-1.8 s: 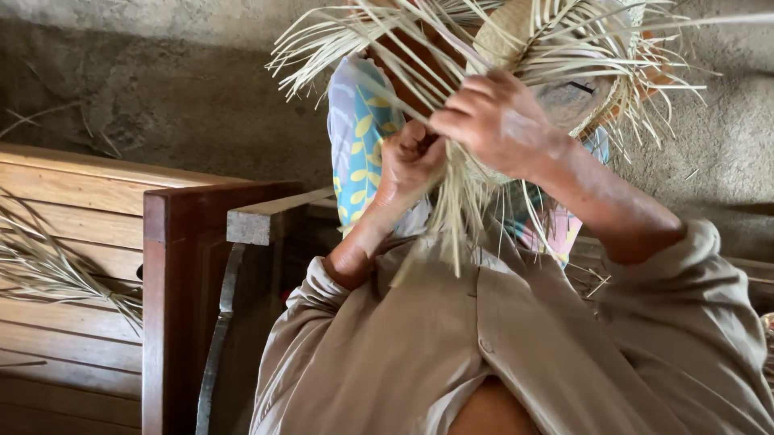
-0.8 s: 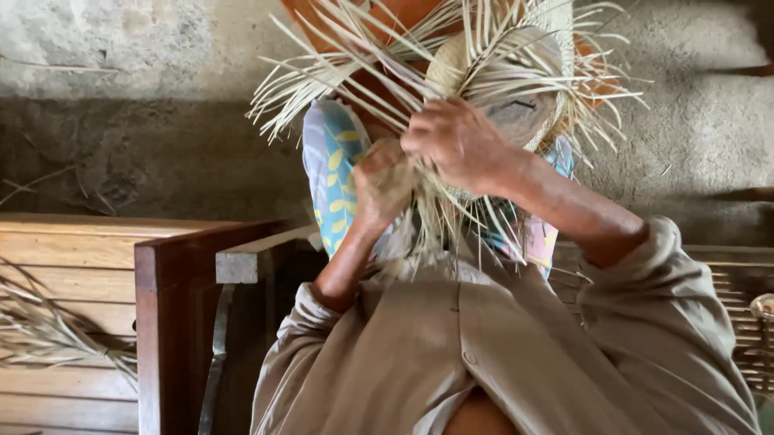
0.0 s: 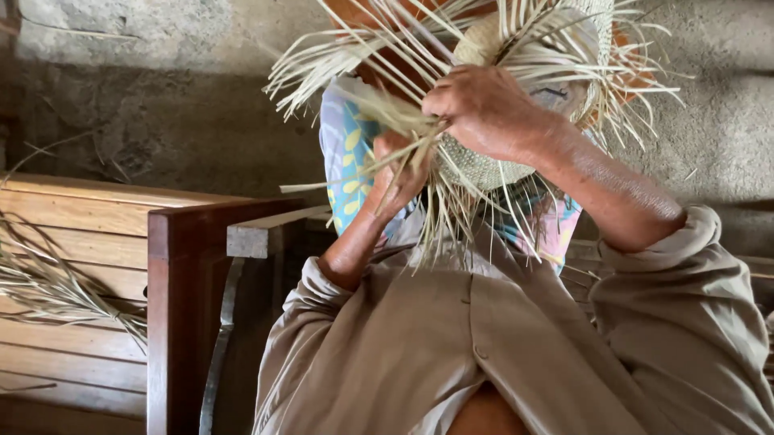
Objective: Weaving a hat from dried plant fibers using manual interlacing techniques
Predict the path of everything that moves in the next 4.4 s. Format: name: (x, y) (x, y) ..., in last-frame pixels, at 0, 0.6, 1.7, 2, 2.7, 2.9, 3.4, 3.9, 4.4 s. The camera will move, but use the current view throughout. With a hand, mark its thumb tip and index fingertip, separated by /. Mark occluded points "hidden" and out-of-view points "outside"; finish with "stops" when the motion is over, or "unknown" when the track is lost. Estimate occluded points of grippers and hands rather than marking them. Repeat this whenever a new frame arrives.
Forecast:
left hand: (433, 137)/(424, 160) (439, 127)/(448, 118) (453, 115)/(452, 115) (454, 110)/(460, 106) (457, 97)/(459, 111) (458, 107)/(451, 107) (448, 105)/(450, 101) (468, 92)/(451, 108) (469, 94)/(460, 94)
right hand: (438, 120)/(444, 126) (435, 100)/(454, 116) (463, 112)/(454, 114) (449, 82)/(461, 102) (453, 92)/(456, 101) (456, 99)/(458, 105) (450, 83)/(461, 94) (473, 94)/(476, 100) (463, 102)/(481, 103)

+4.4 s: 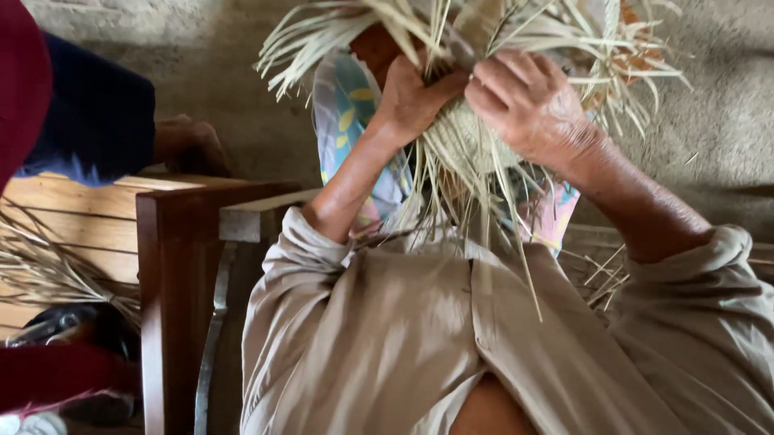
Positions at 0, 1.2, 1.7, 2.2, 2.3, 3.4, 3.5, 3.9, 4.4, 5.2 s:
left hand: (467, 77)/(458, 77) (466, 74)/(466, 81) (465, 83)/(458, 84) (470, 78)/(468, 73) (469, 76)/(462, 80) (478, 72)/(472, 77) (470, 67)/(477, 66) (474, 61)/(454, 77) (472, 60)/(448, 79) (479, 65)/(476, 64)
right hand: (461, 86)/(480, 87) (470, 57)/(476, 68) (473, 63)/(473, 66) (457, 41)/(473, 49) (467, 41)/(476, 49) (483, 87)/(473, 107) (492, 98)/(477, 122) (481, 60)/(503, 61) (489, 73)/(490, 93) (557, 140)/(552, 129)

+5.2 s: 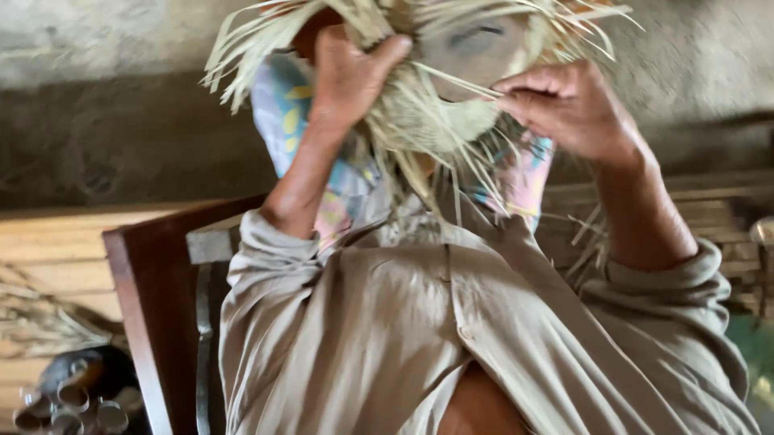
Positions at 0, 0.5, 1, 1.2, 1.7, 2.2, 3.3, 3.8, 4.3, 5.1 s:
partly woven straw hat on its form: (460, 54) (459, 55) (458, 49) (464, 44) (445, 39) (439, 37) stops
bundle of dried fiber strips: (264, 34) (264, 34) (264, 34) (264, 34) (264, 34) (264, 34) outside outside outside outside
thin fiber offcut: (466, 83) (524, 131) (575, 172) (523, 214) hidden hidden hidden hidden hidden hidden
left hand: (404, 41)/(402, 40) (403, 38)/(385, 6) (398, 37)/(394, 30) (398, 39)/(395, 43) (371, 68)/(351, 37) (363, 64)/(358, 54) outside outside outside outside
right hand: (498, 105)/(492, 94) (567, 154)/(559, 155) (592, 174)/(592, 189) (543, 195)/(539, 205) (582, 108)/(588, 139) (365, 150)/(350, 137) outside outside outside outside

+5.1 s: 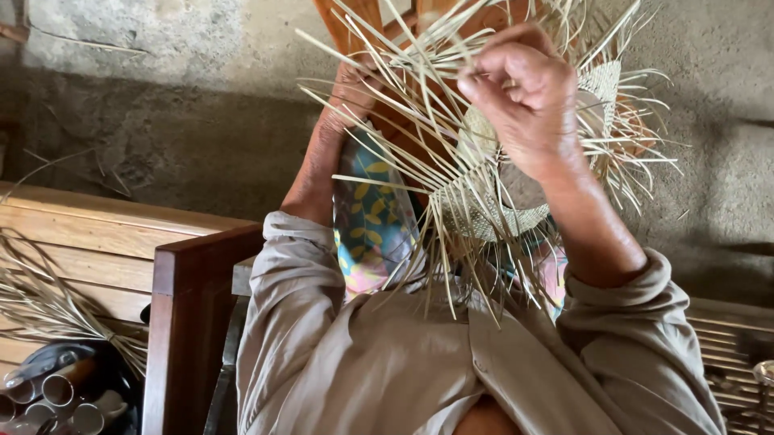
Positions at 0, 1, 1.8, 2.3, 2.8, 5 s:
bundle of dried fiber strips: (405, 60) (357, 103) (357, 103) (348, 91) (375, 54) (358, 88)
long single fiber strip: (447, 63) hidden (533, 214) (591, 230) (645, 246) (449, 218)
left hand: (368, 71)/(364, 69) (337, 278)/(347, 272) (278, 189)/(291, 189) (355, 124)/(349, 104) (353, 84)/(347, 108) (438, 229)/(430, 238)
right hand: (459, 70)/(471, 78) (504, 266)/(488, 263) unknown

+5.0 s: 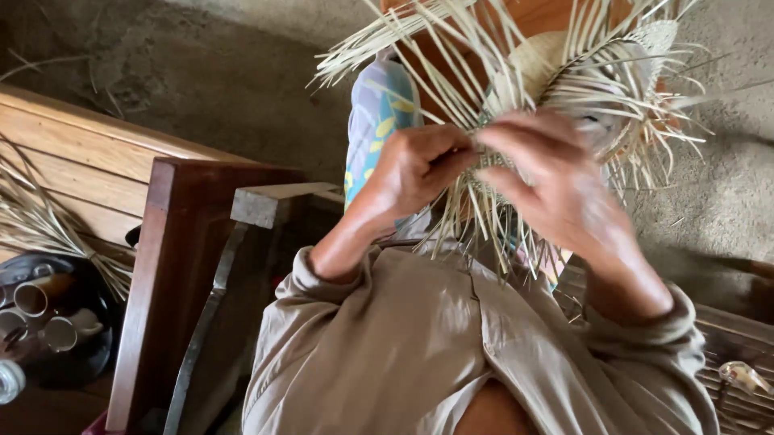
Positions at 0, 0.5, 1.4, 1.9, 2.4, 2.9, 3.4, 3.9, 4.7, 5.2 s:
partly woven straw hat on its form: (574, 111) (551, 115) (557, 106) (557, 110) (558, 108) (552, 121) (566, 118) (567, 119) (567, 110) (569, 107)
long single fiber strip: (484, 147) (469, 150) (456, 142) (459, 141) (457, 132) hidden hidden hidden hidden hidden
left hand: (473, 154)/(463, 163) (426, 144)/(426, 151) (453, 151)/(454, 135) (455, 140)/(442, 127) (460, 132)/(459, 131) (451, 138)/(450, 142) (450, 139)/(449, 139) (452, 139)/(450, 138) (452, 144)/(456, 135) (463, 142)/(464, 137)
right hand: (501, 157)/(497, 137) (506, 152)/(506, 148) (470, 150)/(469, 150) (467, 142)/(472, 148) (472, 129)/(477, 137) (615, 48)/(626, 58) (513, 133)/(539, 128) (512, 155)/(541, 142) (460, 137)/(458, 136) (460, 151)/(467, 153)

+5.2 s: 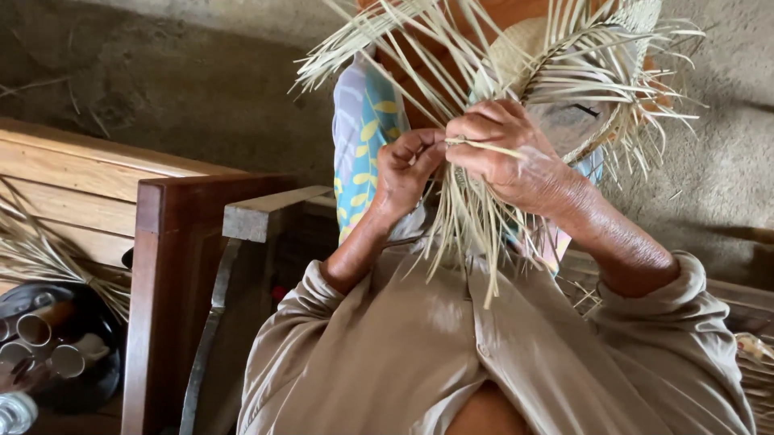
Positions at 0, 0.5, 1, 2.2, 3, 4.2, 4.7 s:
left hand: (451, 146)/(451, 141) (444, 142)/(448, 139) (449, 145)/(450, 146) (465, 135)/(468, 129) (466, 128)/(460, 143) (481, 120)/(481, 124) (489, 120)/(486, 131)
right hand: (448, 156)/(456, 157) (446, 140)/(450, 140) (452, 116)/(458, 139) (458, 110)/(465, 127) (468, 128)/(468, 124) (485, 107)/(484, 109) (484, 98)/(496, 108)

